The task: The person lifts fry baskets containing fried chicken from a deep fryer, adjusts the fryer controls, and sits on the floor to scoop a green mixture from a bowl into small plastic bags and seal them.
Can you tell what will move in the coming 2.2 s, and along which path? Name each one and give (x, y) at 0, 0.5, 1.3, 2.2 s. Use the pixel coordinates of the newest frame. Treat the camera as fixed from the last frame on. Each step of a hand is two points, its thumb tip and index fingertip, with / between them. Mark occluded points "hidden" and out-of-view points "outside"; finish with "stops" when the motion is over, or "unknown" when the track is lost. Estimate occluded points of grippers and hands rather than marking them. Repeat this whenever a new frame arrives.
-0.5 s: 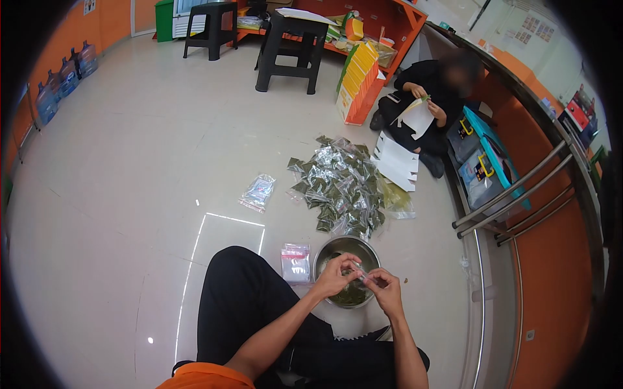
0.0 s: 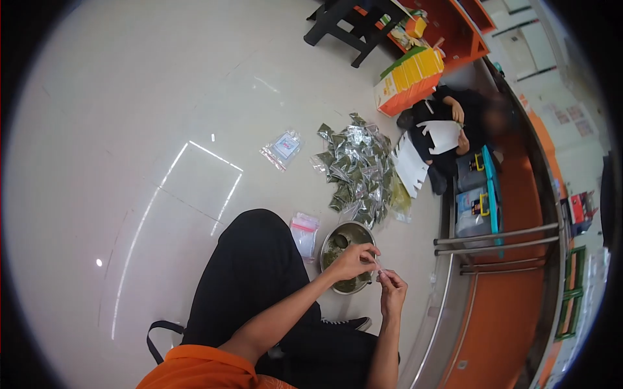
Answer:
small plastic bag of green mixture: (375, 271) (365, 208) hidden hidden
small empty clear plastic bag: hidden hidden (303, 224) (387, 268)
left hand: (377, 266)/(377, 254) (381, 230)/(377, 215) (384, 236)/(383, 228) (382, 268)/(378, 267)
right hand: (382, 273)/(381, 273) (370, 214)/(367, 210) (310, 219)/(311, 216) (396, 272)/(399, 264)

